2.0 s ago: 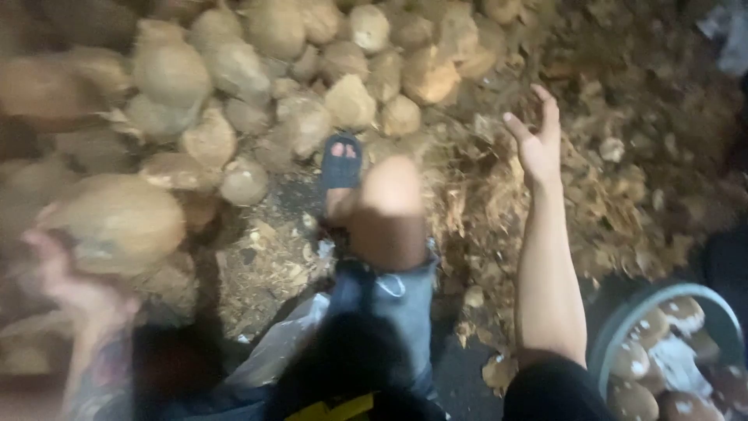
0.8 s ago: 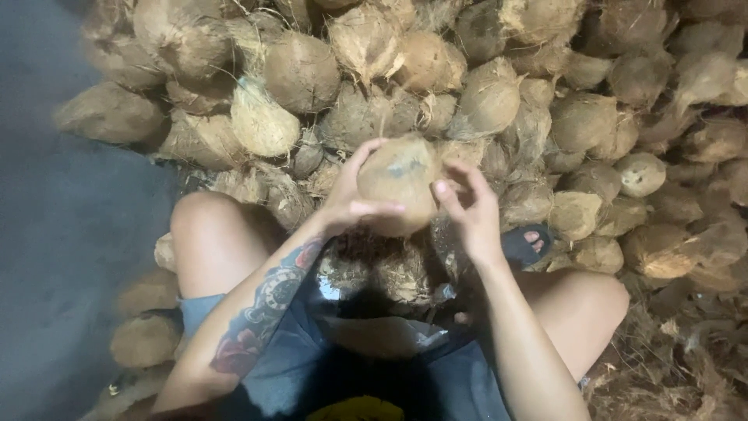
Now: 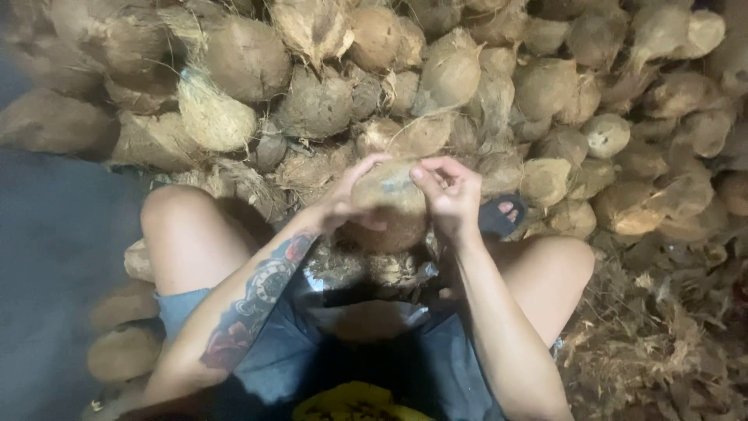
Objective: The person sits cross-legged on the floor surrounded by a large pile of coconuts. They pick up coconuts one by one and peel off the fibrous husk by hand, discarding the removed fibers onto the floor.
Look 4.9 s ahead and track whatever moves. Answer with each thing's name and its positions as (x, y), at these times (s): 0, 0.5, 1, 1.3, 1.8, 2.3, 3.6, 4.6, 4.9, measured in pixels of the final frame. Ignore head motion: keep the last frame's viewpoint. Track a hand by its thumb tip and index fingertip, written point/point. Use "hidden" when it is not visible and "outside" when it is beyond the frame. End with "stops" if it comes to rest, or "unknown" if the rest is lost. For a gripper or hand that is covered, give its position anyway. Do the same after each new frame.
brown coconut with dark eyes: (389, 206) (385, 213) (383, 208) (384, 194) (394, 196) (402, 191) (390, 192) (396, 176) (391, 177)
fibrous husk strip: hidden hidden hidden hidden hidden hidden (427, 138) (483, 143) (488, 143)
left hand: (386, 224)/(403, 153) (389, 235)/(400, 177) (405, 250)/(408, 162) (393, 226)/(388, 146) (400, 235)/(391, 151) (420, 240)/(402, 147) (411, 182)/(402, 153) (395, 147)/(388, 133) (382, 149)/(372, 138)
right hand: (409, 165)/(417, 157) (395, 179)/(399, 173) (407, 161)/(404, 165) (406, 163)/(405, 161) (414, 154)/(411, 158) (437, 152)/(425, 167) (413, 154)/(413, 162) (470, 141)/(445, 148) (477, 124)/(467, 131)

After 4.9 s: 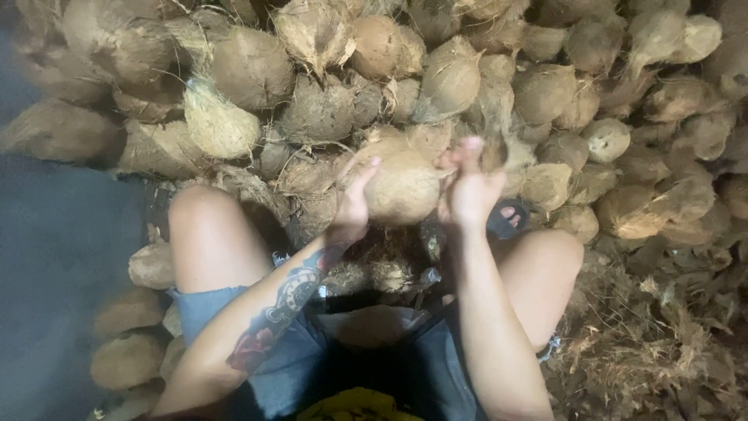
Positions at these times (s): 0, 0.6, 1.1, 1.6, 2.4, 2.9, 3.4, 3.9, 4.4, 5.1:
brown coconut with dark eyes: (395, 182) (401, 184) (392, 183) (347, 159) (393, 182) (377, 165) (365, 155) (367, 149) (386, 150) (390, 156)
fibrous husk strip: (491, 149) (495, 167) (507, 150) (630, 195) (675, 337) hidden hidden hidden hidden hidden
left hand: (387, 154)/(376, 144) (382, 156)/(384, 149) (359, 159)/(379, 148) (311, 141)/(324, 125) (380, 162)/(389, 139) (349, 140)/(374, 126) (325, 128)/(340, 120) (322, 127)/(342, 120) (384, 121)/(373, 101) (377, 136)/(375, 104)
right hand: (480, 130)/(471, 137) (467, 159)/(451, 166) (486, 154)/(493, 152) (658, 186)/(666, 184) (679, 359)/(680, 348) (732, 199)/(718, 194) (390, 163)/(401, 135) (477, 115)/(477, 121) (424, 143)/(431, 133) (472, 133)/(472, 133)

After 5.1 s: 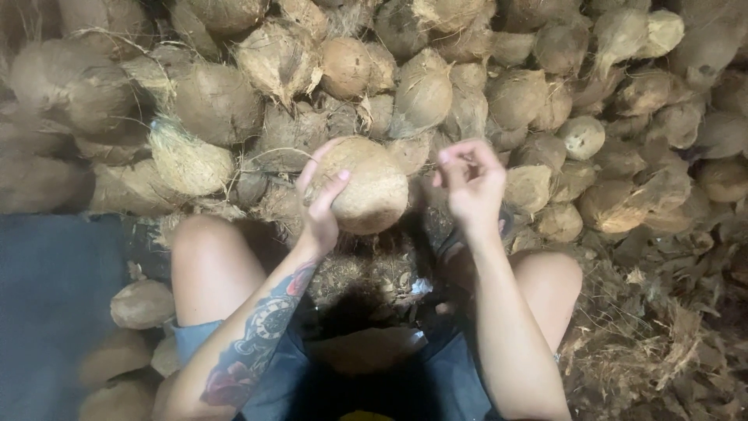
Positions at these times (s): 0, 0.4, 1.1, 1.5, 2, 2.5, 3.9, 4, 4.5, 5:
brown coconut with dark eyes: (361, 185) (373, 197) (382, 201) (373, 199) (380, 206) (384, 207) (374, 204) (376, 204) (392, 207) (387, 225)
husk strip with gray-spotted tip: hidden hidden hidden hidden hidden hidden (392, 178) (397, 183) (429, 159) (430, 194)
left hand: (346, 168)/(342, 132) (379, 198)/(362, 144) (384, 200)/(371, 154) (366, 185)/(358, 148) (378, 199)/(373, 158) (382, 198)/(380, 159) (388, 231)/(374, 162) (396, 226)/(376, 157) (403, 250)/(397, 172) (385, 251)/(395, 180)
right hand: (442, 152)/(442, 153) (378, 195)/(381, 182) (417, 161)/(419, 166) (470, 139)/(472, 140) (402, 179)/(408, 183) (452, 151)/(457, 150) (393, 186)/(402, 162) (398, 175)/(404, 164) (454, 142)/(445, 149) (451, 158)/(434, 192)

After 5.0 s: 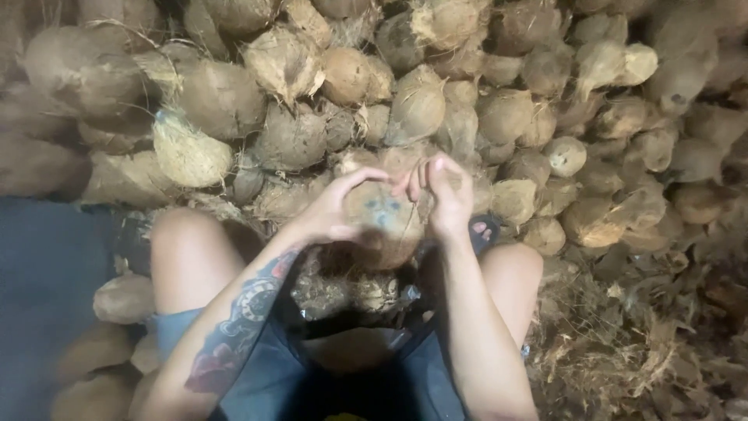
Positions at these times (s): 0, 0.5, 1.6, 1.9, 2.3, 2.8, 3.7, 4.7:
brown coconut with dark eyes: (381, 222) (386, 216) (391, 224) (399, 231) (390, 228) (391, 231) (377, 219) (371, 233)
husk strip with gray-spotted tip: (423, 193) (447, 199) (472, 166) (478, 177) (458, 146) (513, 172) (436, 181) (478, 158)
left hand: (378, 247)/(389, 180) (394, 242)/(400, 173) (380, 227)/(395, 173) (393, 212)/(403, 187) (382, 209)/(376, 179) (375, 230)/(402, 178) (334, 220)/(370, 170) (216, 240)/(248, 195)
right hand: (444, 159)/(426, 192) (506, 150)/(469, 175) (420, 174)/(416, 169) (466, 171)/(443, 199) (414, 172)/(416, 156) (519, 170)/(488, 189) (426, 207)/(421, 186) (469, 162)/(462, 176)

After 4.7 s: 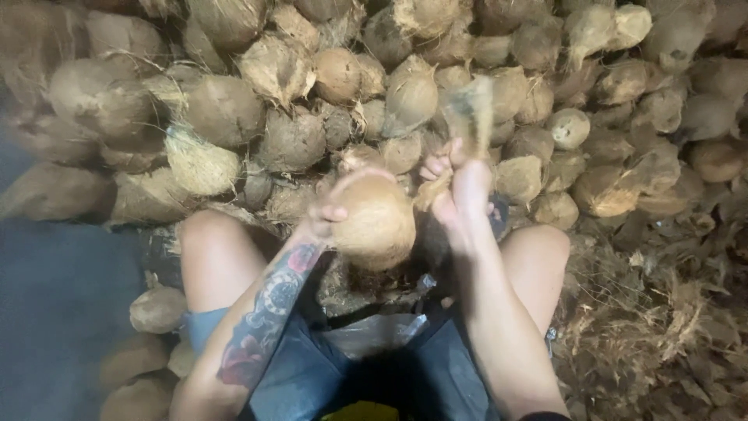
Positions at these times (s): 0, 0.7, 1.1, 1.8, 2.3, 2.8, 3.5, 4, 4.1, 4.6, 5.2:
brown coconut with dark eyes: (372, 222) (387, 202) (392, 204) (396, 193) (386, 197) (387, 199) (379, 202) (387, 207) (389, 209) (392, 218) (398, 219)
husk strip with gray-spotted tip: (464, 134) outside (669, 286) hidden hidden hidden hidden hidden hidden hidden hidden
left hand: (225, 240)/(253, 197) (359, 183)/(385, 160) (380, 182)/(400, 163) (393, 157)/(378, 159) (391, 173)/(376, 174) (379, 180)/(370, 169) (388, 187)/(373, 159) (397, 207)/(376, 164) (403, 219)/(382, 168) (411, 255)/(409, 192) (410, 256)/(405, 193)
right hand: (456, 140)/(450, 154) outside (666, 293)/(673, 285) (555, 196)/(561, 187) (399, 199)/(408, 204) (392, 208)/(401, 189) (400, 191)/(408, 181) (438, 175)/(440, 176) (436, 183)/(437, 181) (406, 201)/(416, 210) (406, 213)/(414, 214)

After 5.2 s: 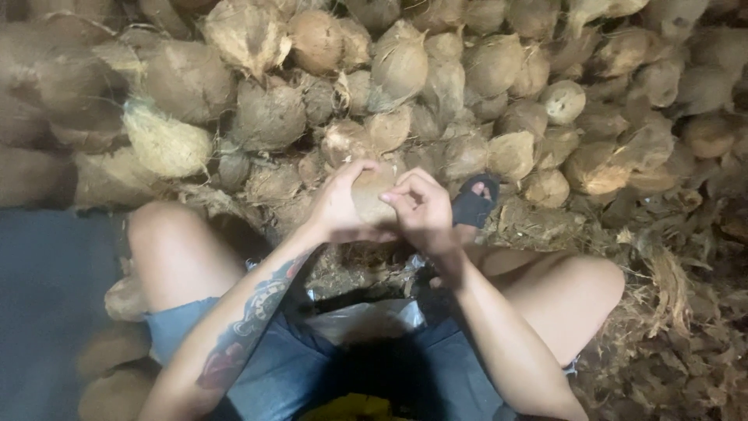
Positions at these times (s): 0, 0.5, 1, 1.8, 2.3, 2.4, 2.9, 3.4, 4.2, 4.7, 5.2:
brown coconut with dark eyes: (374, 199) (378, 201) (355, 185) (331, 180) (288, 179) (292, 176) (349, 149) (397, 146) (425, 152) (421, 166) (420, 160)
left hand: (387, 239)/(382, 171) (369, 210)/(375, 155) (338, 165)/(359, 153) (332, 154)/(317, 148) (291, 157)/(274, 141) (270, 152)/(273, 139) (296, 148)/(288, 140) (349, 150)/(342, 135) (381, 146)/(373, 134) (359, 134)/(359, 122) (369, 145)/(368, 147)
right hand: (381, 192)/(390, 194) (663, 182)/(667, 178) (660, 288)/(674, 299) (341, 184)/(341, 184) (300, 144)/(301, 131) (305, 139)/(306, 129) (383, 107)/(352, 111) (434, 115)/(401, 112) (458, 131)/(424, 122) stops

